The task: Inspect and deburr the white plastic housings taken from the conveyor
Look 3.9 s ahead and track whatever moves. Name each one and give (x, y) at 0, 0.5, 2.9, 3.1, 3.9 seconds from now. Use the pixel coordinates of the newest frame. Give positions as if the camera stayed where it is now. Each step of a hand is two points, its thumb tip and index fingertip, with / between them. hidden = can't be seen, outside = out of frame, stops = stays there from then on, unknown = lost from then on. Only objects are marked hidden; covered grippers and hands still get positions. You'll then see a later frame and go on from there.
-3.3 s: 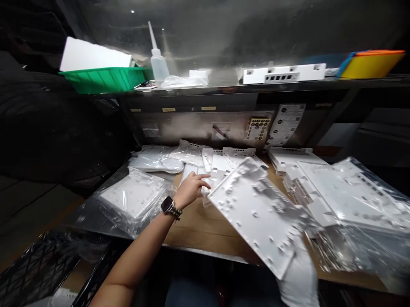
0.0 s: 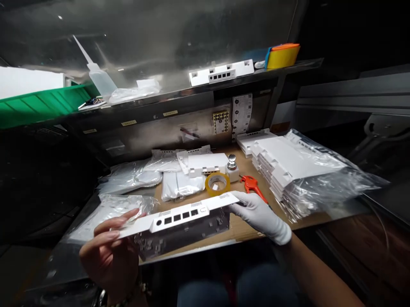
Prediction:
white plastic housing: (179, 225) (183, 228) (170, 236) (173, 237) (181, 227)
small white wipe: (216, 187) (216, 187) (206, 201) (219, 190) (197, 218)
left hand: (124, 231)/(118, 230) (120, 238)/(131, 210) (129, 264)/(135, 238) (129, 259)/(138, 236) (141, 250)/(147, 227)
right hand: (223, 203)/(216, 196) (231, 223)/(225, 213) (209, 203)/(205, 199) (222, 192)/(220, 188) (201, 220)/(200, 214)

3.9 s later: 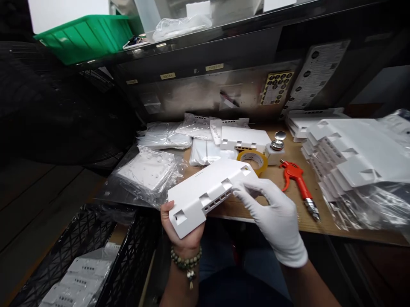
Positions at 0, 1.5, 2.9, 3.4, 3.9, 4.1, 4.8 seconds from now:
white plastic housing: (210, 192) (210, 185) (247, 195) (249, 194) (251, 180) (237, 168) (226, 167)
small white wipe: (234, 188) (258, 177) hidden hidden hidden (274, 177) (218, 199)
left hand: (173, 200)/(178, 182) (168, 199)/(178, 179) (206, 201)/(214, 198) (195, 202)/(211, 191) (213, 184)/(223, 178) (211, 180)/(214, 171) (211, 180)/(212, 168)
right hand: (239, 192)/(240, 185) (265, 177)/(267, 172) (293, 181)/(284, 184) unknown

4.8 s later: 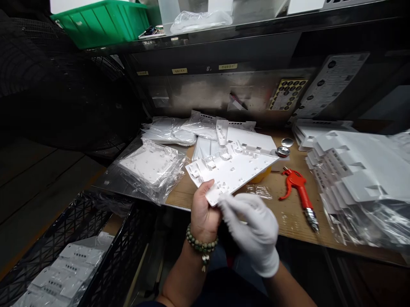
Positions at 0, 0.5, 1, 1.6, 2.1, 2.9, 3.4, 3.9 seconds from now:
white plastic housing: (231, 169) (224, 168) (211, 171) (208, 192) (220, 198) (200, 192) (212, 216) (298, 213)
small white wipe: (222, 200) (226, 204) (274, 183) (286, 170) (258, 160) (254, 159) (255, 168) hidden
left hand: (214, 179)/(215, 168) (206, 174)/(205, 161) (185, 178)/(189, 166) (180, 197)/(181, 175) (195, 205)/(195, 186) (176, 199)/(168, 181) (180, 204)/(183, 196) (223, 165)/(223, 161)
right hand: (225, 207)/(221, 200) (233, 211)/(230, 201) (274, 188)/(275, 184) (284, 174)/(286, 170) (265, 161)/(267, 157) (257, 157)/(262, 158) (270, 184)/(260, 178) (344, 225)/(310, 211)

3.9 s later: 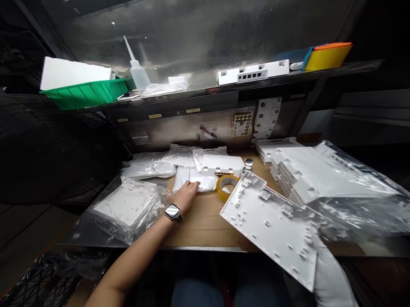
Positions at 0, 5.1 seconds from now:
right hand: (307, 228)/(281, 221) (233, 229)/(225, 222)

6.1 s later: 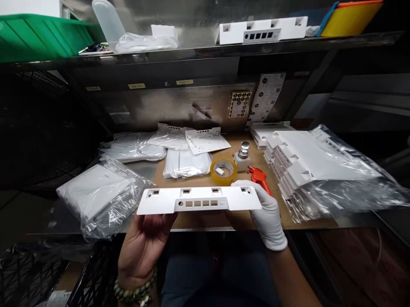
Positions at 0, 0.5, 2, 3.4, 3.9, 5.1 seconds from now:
white plastic housing: (199, 200) (204, 202) (203, 203) (203, 214) (162, 213) (174, 186)
small white wipe: (220, 171) (220, 171) (220, 171) (220, 171) (217, 167) (227, 160)
left hand: (142, 204)/(148, 185) (144, 204)/(151, 184) (143, 200)/(176, 191) unknown
right hand: (238, 196)/(238, 186) (240, 199)/(242, 188) (249, 205)/(241, 195) (241, 211)/(238, 203) (217, 169)/(219, 172) (227, 161)/(228, 160)

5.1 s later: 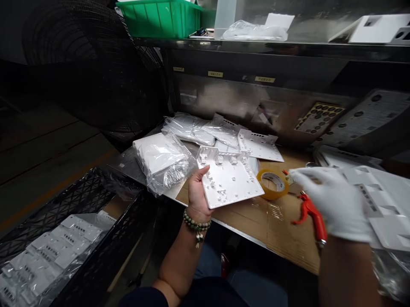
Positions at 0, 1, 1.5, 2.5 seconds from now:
white plastic housing: (229, 177) (224, 178) (218, 186) (236, 210)
small white wipe: (290, 174) (288, 194) (280, 202) (287, 179)
left hand: (209, 167)/(222, 160) (190, 168)/(205, 159) (183, 173)/(201, 161) (199, 186)/(223, 180)
right hand: (292, 176)/(292, 175) (285, 198)/(282, 194) (281, 208)/(276, 203) (288, 182)/(286, 180)

